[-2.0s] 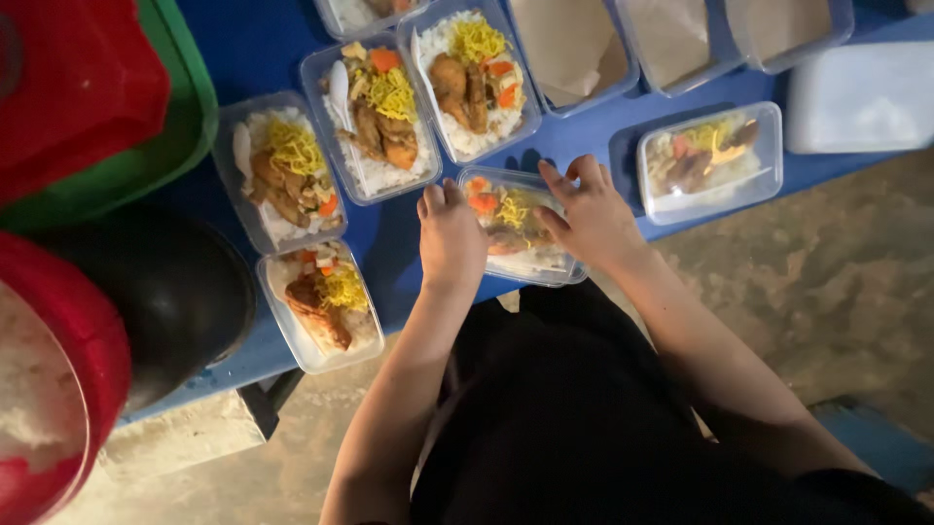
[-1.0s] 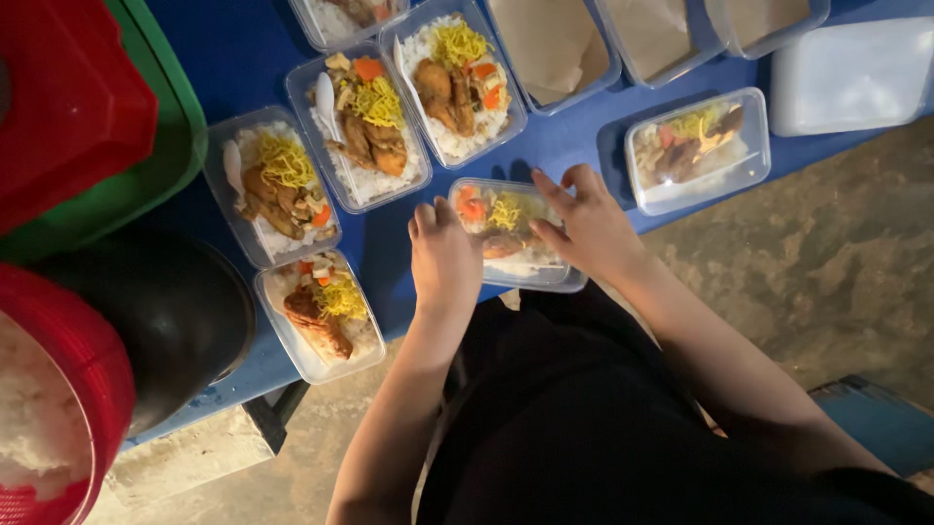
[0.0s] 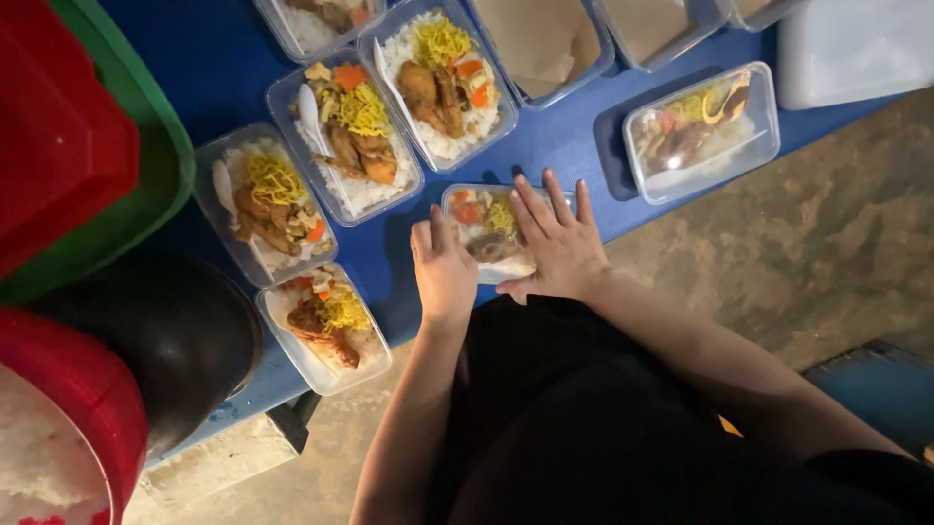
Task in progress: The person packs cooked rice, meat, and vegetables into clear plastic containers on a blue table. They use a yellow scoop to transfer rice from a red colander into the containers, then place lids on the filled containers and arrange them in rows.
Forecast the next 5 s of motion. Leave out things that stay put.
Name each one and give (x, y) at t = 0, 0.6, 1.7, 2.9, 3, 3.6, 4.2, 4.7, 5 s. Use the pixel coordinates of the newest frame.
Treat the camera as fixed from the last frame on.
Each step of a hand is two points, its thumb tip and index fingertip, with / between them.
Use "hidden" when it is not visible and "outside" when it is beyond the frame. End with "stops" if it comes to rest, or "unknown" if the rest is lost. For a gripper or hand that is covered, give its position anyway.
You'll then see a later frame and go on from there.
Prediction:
clear meal container with drumstick and carrots: (502, 233) (505, 233) (600, 248) (743, 167) (723, 168) (736, 166) stops
clear plastic lid: (502, 233) (506, 233) (603, 245) (748, 164) (728, 165) (740, 165) stops
stack of plastic lids: (857, 51) (857, 51) (857, 51) (857, 51) (857, 51) (839, 101) (814, 98) (855, 110) outside
left hand: (453, 239)/(436, 208) (447, 233)/(447, 203) (512, 205)/(540, 217) (650, 163)/(642, 166) (625, 169)/(618, 167) (691, 159)/(655, 140) (932, 164)/outside (883, 189)/(892, 156) (860, 246)/(854, 204)
right hand: (499, 292)/(519, 192) (500, 286)/(517, 188) (691, 191)/(647, 213) (814, 95)/(777, 122) (791, 102)/(763, 127) (898, 93)/(921, 74) (853, 107)/(882, 93) (902, 129)/(888, 122) outside

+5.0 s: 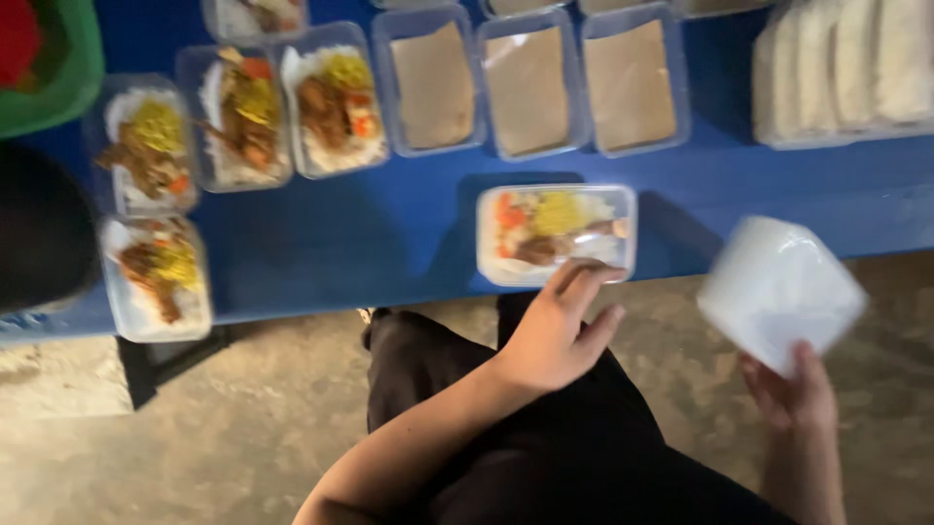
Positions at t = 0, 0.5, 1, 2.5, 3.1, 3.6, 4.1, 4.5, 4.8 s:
clear meal container with reddish drumstick: (155, 277) (155, 277) (155, 277) (155, 277) (155, 277) (174, 272) (181, 265) (185, 270) (192, 268)
clear plastic lid: hidden hidden (437, 241) (191, 314) (247, 274) (228, 263) (230, 261) (232, 263) (238, 262)
stack of plastic lids: (781, 295) (459, 243) (419, 236) (290, 247) stops
left hand: (620, 314)/(624, 272) (407, 235)/(400, 193) (407, 222)/(403, 190) (93, 345)/(86, 353) (189, 296)/(187, 282) (175, 269)/(160, 244) (180, 283)/(151, 249) (189, 283)/(158, 236) (192, 281)/(163, 236)
right hand: (803, 339)/(772, 319) (483, 282)/(514, 256) (517, 293)/(544, 277) (293, 252)/(282, 250) (305, 274)/(313, 247) (287, 267)/(282, 233) (294, 276)/(264, 246) (300, 276)/(276, 239) (306, 277)/(291, 235)

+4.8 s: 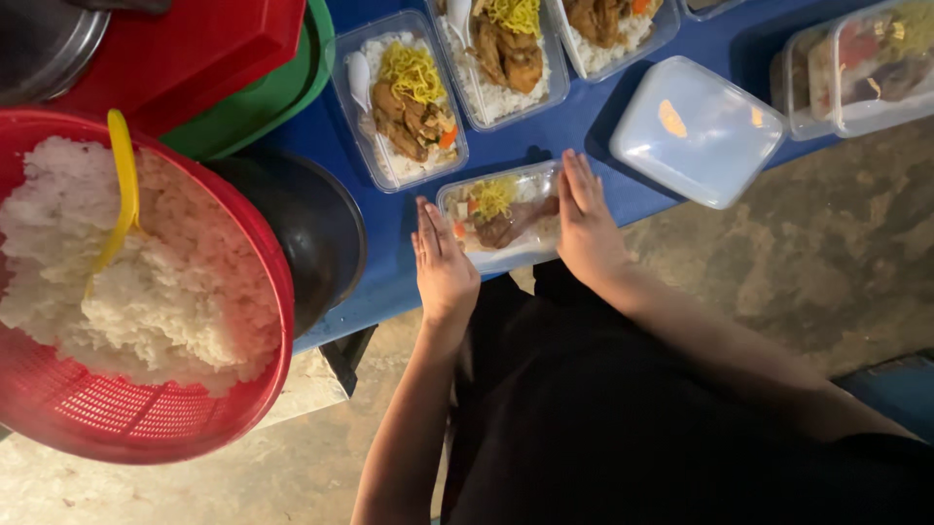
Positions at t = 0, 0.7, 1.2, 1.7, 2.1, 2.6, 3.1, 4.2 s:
clear meal container with reddish drumstick: (505, 214) (495, 212) (469, 237) (534, 234) (888, 99) (896, 85) (895, 83) outside
clear plastic lid: (505, 214) (496, 211) (469, 233) (540, 225) (914, 86) (912, 78) (910, 76) outside
left hand: (454, 247)/(429, 203) (440, 232)/(410, 200) (391, 221)/(417, 226) (438, 201)/(463, 219) (704, 105)/(701, 115) (721, 97)/(703, 92) (727, 107)/(716, 91) outside/(873, 20)
right hand: (574, 216)/(565, 170) (522, 211)/(560, 152) (542, 201)/(518, 198) (587, 186)/(556, 202) (923, 65)/(876, 80) (926, 45)/(881, 47) (902, 84)/(862, 69) outside

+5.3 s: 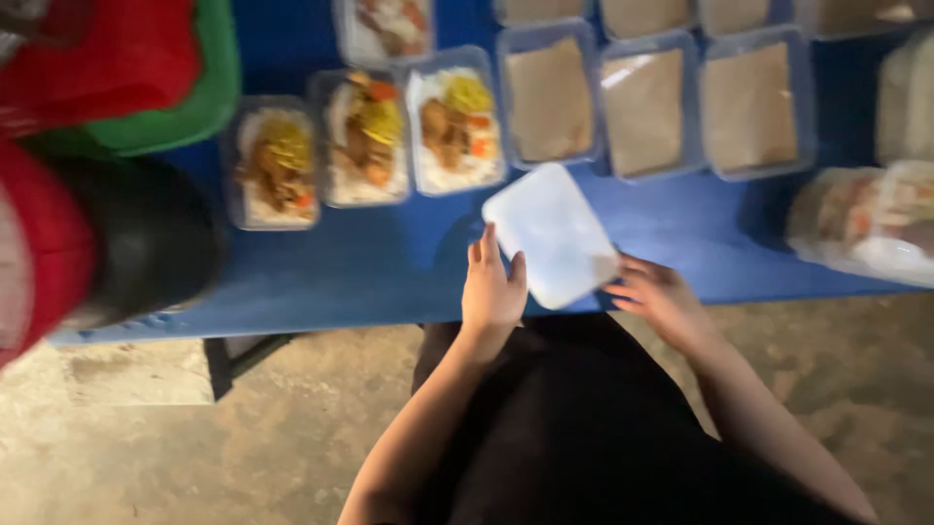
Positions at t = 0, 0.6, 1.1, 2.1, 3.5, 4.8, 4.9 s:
clear meal container with chicken and noodles: (273, 163) (326, 161) (345, 240) (388, 254) stops
clear plastic lid: hidden hidden hidden (587, 226) (377, 261) stops
stack of plastic lids: (550, 235) (584, 224) (594, 213) (586, 234) (504, 237) stops
left hand: (513, 254)/(485, 223) (286, 212)/(279, 195) (387, 278)/(378, 283) (544, 224)/(523, 185) (347, 280)/(314, 246) (356, 281)/(313, 239) (358, 280)/(315, 239)
right hand: (631, 266)/(624, 254) (553, 277)/(562, 269) (636, 245)/(659, 247) (644, 273)/(650, 255) (426, 249)/(451, 203) stops

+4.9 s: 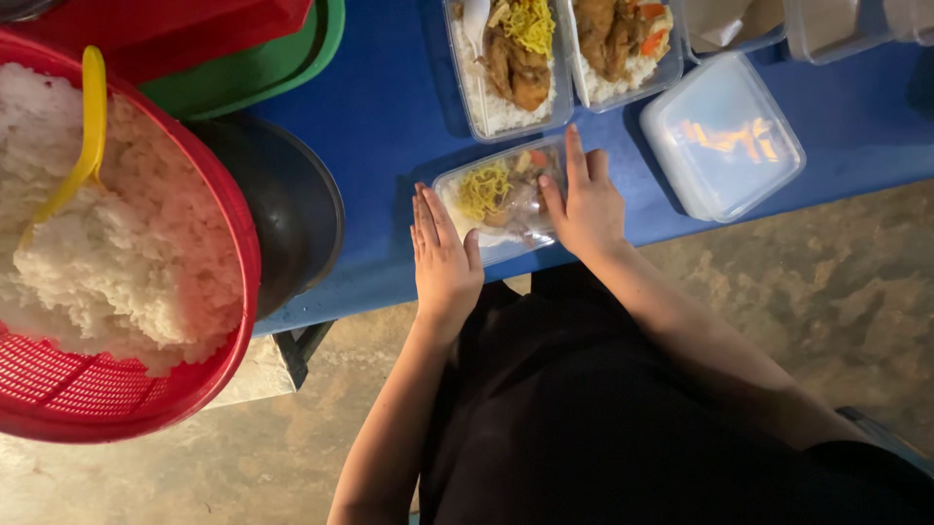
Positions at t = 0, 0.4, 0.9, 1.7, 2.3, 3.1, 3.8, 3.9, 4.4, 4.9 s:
clear meal container with chicken and noodles: (502, 200) (501, 197) (502, 202) (505, 194) (507, 192) (510, 200) (517, 224) (520, 227) (664, 177) (861, 173)
clear plastic lid: (502, 200) (501, 196) (504, 201) (509, 189) (512, 186) (515, 198) (522, 221) (526, 224) (683, 172) (875, 170)
left hand: (475, 231)/(425, 189) (475, 230)/(426, 189) (466, 233)/(429, 188) (458, 233)/(433, 180) (463, 232)/(430, 180) (507, 261)/(420, 190) (425, 218)/(453, 222) (427, 219)/(450, 228) (543, 181)/(547, 155) (754, 166)/(755, 167)
right hand: (543, 182)/(577, 127) (544, 180)/(578, 125) (544, 183)/(553, 135) (516, 221)/(551, 140) (516, 232)/(549, 141) (535, 252)/(584, 154) (594, 176)/(560, 189) (592, 176)/(557, 191) (706, 203)/(669, 198) (876, 192)/(826, 193)

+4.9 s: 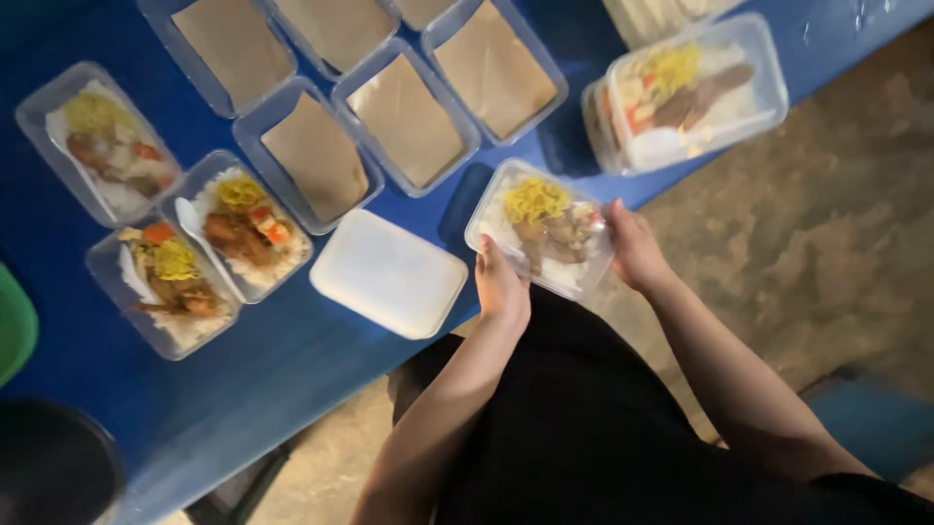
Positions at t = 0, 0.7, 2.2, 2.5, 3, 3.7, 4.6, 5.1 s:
clear meal container with chicken and noodles: (543, 229) (498, 191) stops
clear plastic lid: (543, 229) (498, 191) stops
clear plastic lid: hidden hidden hidden (391, 255) (385, 261) (383, 261) (409, 177) (330, 199)
stack of plastic lids: (388, 273) (373, 282) (276, 331) stops
left hand: (480, 238)/(498, 225) (372, 289)/(339, 272) (326, 384)/(334, 387) (364, 277)/(320, 242) (333, 276)/(330, 269) (337, 286)/(324, 269) (250, 355)/(246, 353) (205, 374)/(152, 355)
right hand: (618, 200)/(585, 211) (570, 272)/(559, 274) (480, 262)/(483, 261) (475, 276)/(481, 274) (479, 274)/(478, 271) (474, 284)/(472, 274) (474, 235)/(480, 241) (411, 242)/(408, 233)

